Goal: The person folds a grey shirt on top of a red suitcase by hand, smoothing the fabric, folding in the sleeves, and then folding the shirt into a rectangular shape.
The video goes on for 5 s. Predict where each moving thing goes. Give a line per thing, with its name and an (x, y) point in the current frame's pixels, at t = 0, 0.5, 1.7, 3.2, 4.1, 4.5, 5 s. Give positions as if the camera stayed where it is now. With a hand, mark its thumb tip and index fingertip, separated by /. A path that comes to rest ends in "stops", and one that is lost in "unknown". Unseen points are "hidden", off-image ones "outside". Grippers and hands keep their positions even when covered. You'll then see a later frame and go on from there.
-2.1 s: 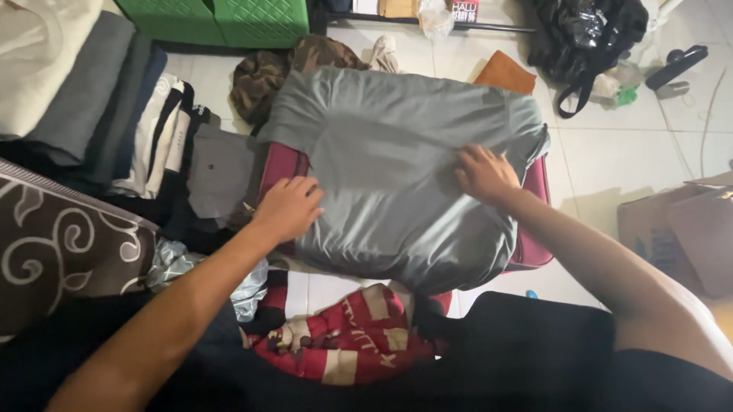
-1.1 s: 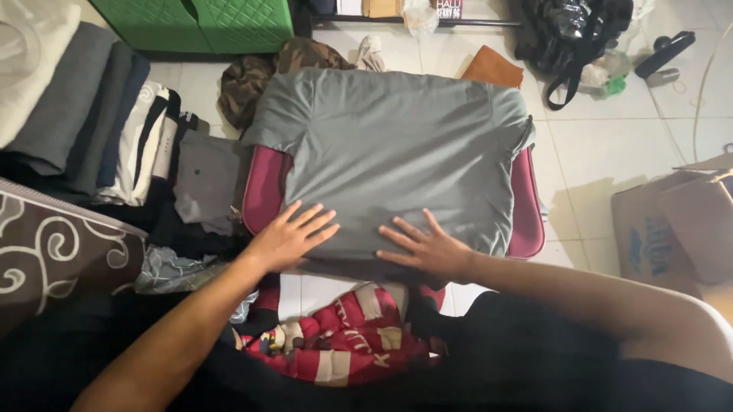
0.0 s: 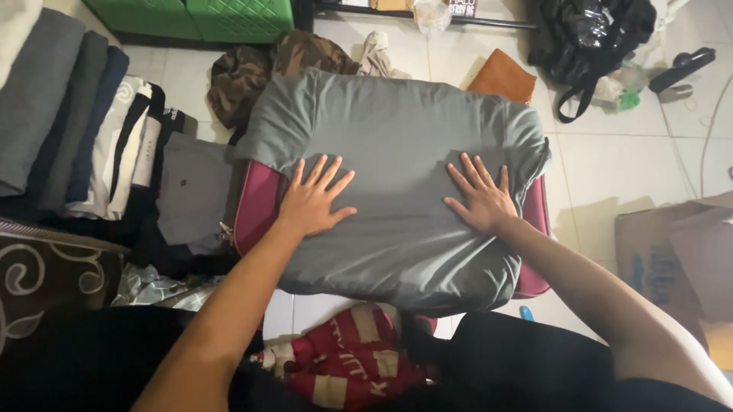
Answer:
left hand: (355, 212)/(352, 173) (364, 230)/(358, 189) (338, 135)/(328, 108) (346, 235)/(323, 215) (275, 112)/(264, 94) (256, 118)/(243, 136) (292, 72)/(277, 45)
right hand: (445, 200)/(448, 167) (449, 213)/(455, 180) (429, 151)/(435, 120) (446, 247)/(462, 226) (487, 145)/(516, 118) (453, 153)/(471, 122) (403, 99)/(401, 126)

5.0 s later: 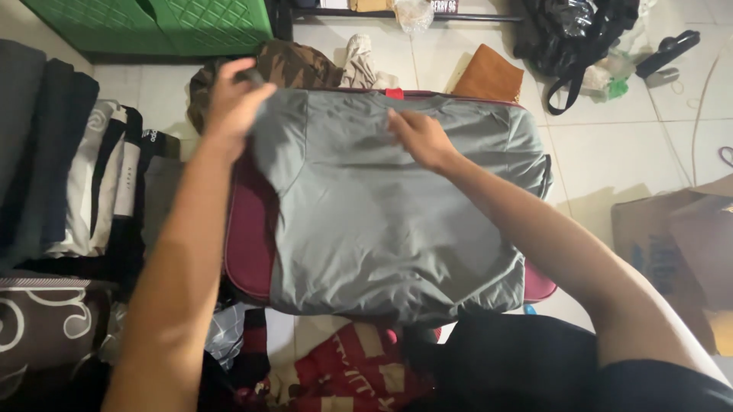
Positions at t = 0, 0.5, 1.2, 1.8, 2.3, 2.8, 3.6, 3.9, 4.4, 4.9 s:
grey T-shirt: (396, 201) (415, 205) (415, 209) (416, 203) (417, 207) (427, 211) (431, 203) (430, 201) (417, 192) (411, 191)
left hand: (273, 89)/(255, 62) (334, 211)/(292, 210) (292, 334)/(272, 331) (298, 318)/(290, 321) (314, 331)/(296, 321) (351, 377)/(340, 367) (336, 128)/(327, 136) (349, 105)/(338, 95) (305, 64)/(305, 66) (325, 82)/(305, 71)
right hand: (391, 110)/(391, 137) (378, 112)/(378, 113) (392, 131)/(395, 130) (368, 137)/(396, 125) (396, 119)/(399, 127) (436, 113)/(440, 119) (431, 105)/(444, 100) (430, 113)/(444, 95) (415, 97)/(424, 93) (405, 100)/(426, 88)

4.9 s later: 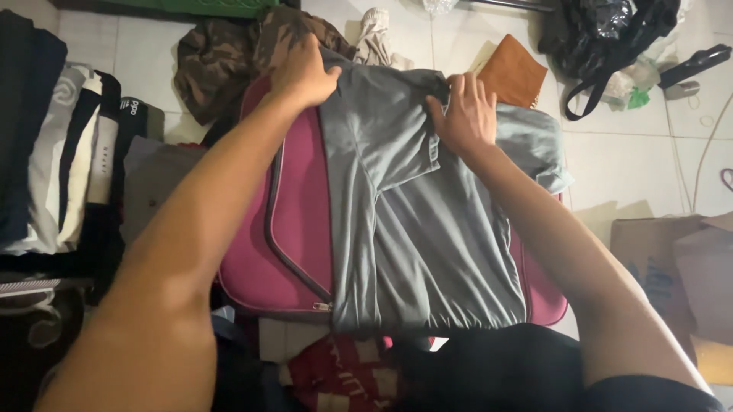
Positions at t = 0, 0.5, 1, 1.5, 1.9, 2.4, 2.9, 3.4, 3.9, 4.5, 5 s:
grey T-shirt: (421, 199) (420, 202) (417, 206) (408, 203) (406, 199) (398, 205) stops
left hand: (337, 67)/(315, 50) (324, 103)/(306, 134) (300, 132)/(306, 132) (320, 106)/(303, 103) (310, 106)/(305, 105) (310, 107)/(292, 90) (299, 140)/(290, 121) (303, 164)/(304, 153) (305, 173)/(308, 159) (310, 171)/(312, 158) (312, 172)/(315, 162)
right hand: (427, 99)/(451, 87) (356, 259)/(317, 262) (334, 275)/(327, 271) (329, 332)/(317, 334) (312, 340)/(312, 336) (280, 344)/(279, 346) (328, 309)/(336, 297) (320, 341)/(328, 336) (300, 346)/(303, 345) (303, 345)/(306, 343) (331, 391)/(328, 373)

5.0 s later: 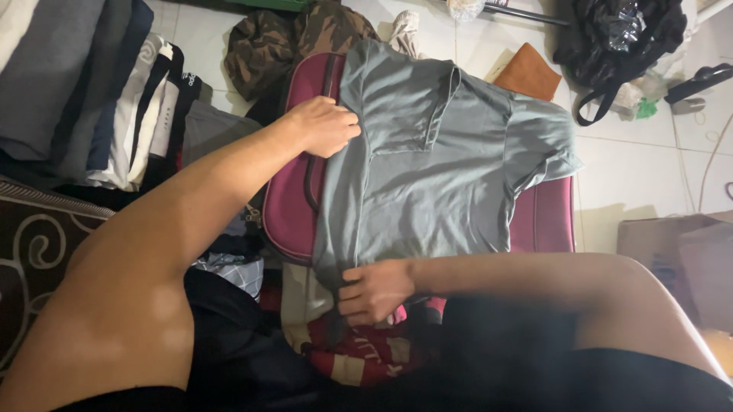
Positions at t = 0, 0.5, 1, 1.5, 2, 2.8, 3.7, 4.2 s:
left hand: (346, 143)/(349, 133) (342, 179)/(350, 134) (330, 185)/(357, 136) (335, 186)/(361, 131) (357, 99)/(357, 60) (367, 125)/(367, 64) (375, 91)/(380, 69) (338, 192)/(359, 139)
right hand: (357, 327)/(353, 316) (360, 222)/(362, 216) (364, 200)/(362, 201) (376, 193)/(380, 185) (436, 79)/(460, 84) (454, 92)/(475, 83) (401, 160)/(391, 135) (380, 202)/(372, 199)

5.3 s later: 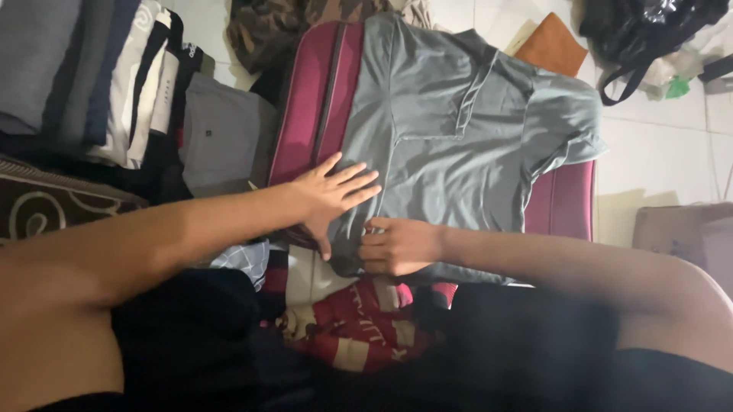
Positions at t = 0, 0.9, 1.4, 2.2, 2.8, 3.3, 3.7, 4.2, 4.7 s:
grey T-shirt: (447, 156) (447, 150) (444, 153) (442, 149) (432, 156) (428, 156) stops
left hand: (325, 262)/(379, 190) (339, 255)/(371, 192) (370, 237)/(400, 193) (378, 202)/(397, 153) (422, 152)/(438, 120) (434, 174)/(454, 144) stops
right hand: (364, 273)/(370, 264) (369, 315)/(375, 310) (383, 148)/(370, 123) (443, 52)/(453, 12) (589, 79)/(601, 89) (588, 124)/(588, 161) (597, 166)/(590, 156) (586, 94)/(589, 129) (592, 95)/(589, 136)

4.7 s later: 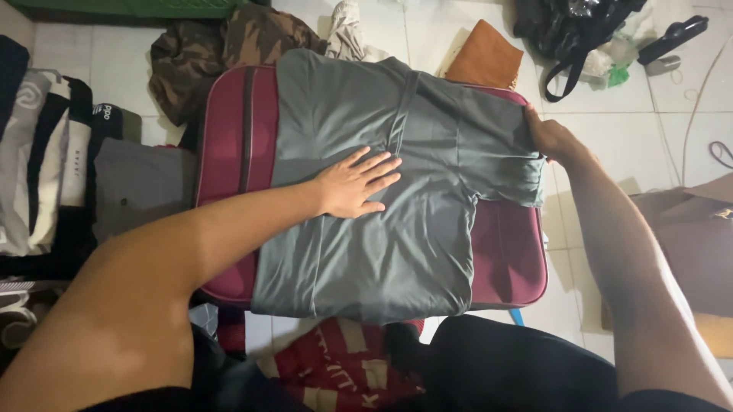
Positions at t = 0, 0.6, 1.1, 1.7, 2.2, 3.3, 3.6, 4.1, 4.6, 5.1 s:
grey T-shirt: (376, 185) (379, 185) (376, 184) (362, 193) (357, 195) (345, 194) stops
left hand: (382, 209)/(399, 176) (433, 257)/(462, 253) (503, 160)/(466, 129) (408, 90)/(405, 102) (374, 98)/(361, 96) (314, 182)/(324, 158) (335, 119)/(318, 100) (343, 95)/(340, 83) (320, 83)/(308, 89) (319, 90)/(295, 77)
right hand: (529, 102)/(537, 140) (530, 94)/(539, 123) (494, 80)/(490, 89) (422, 246)/(474, 259) (432, 273)/(438, 263) (387, 285)/(394, 256) (428, 148)/(428, 143) (445, 97)/(435, 98) (441, 84)/(433, 83) (434, 74)/(442, 59)

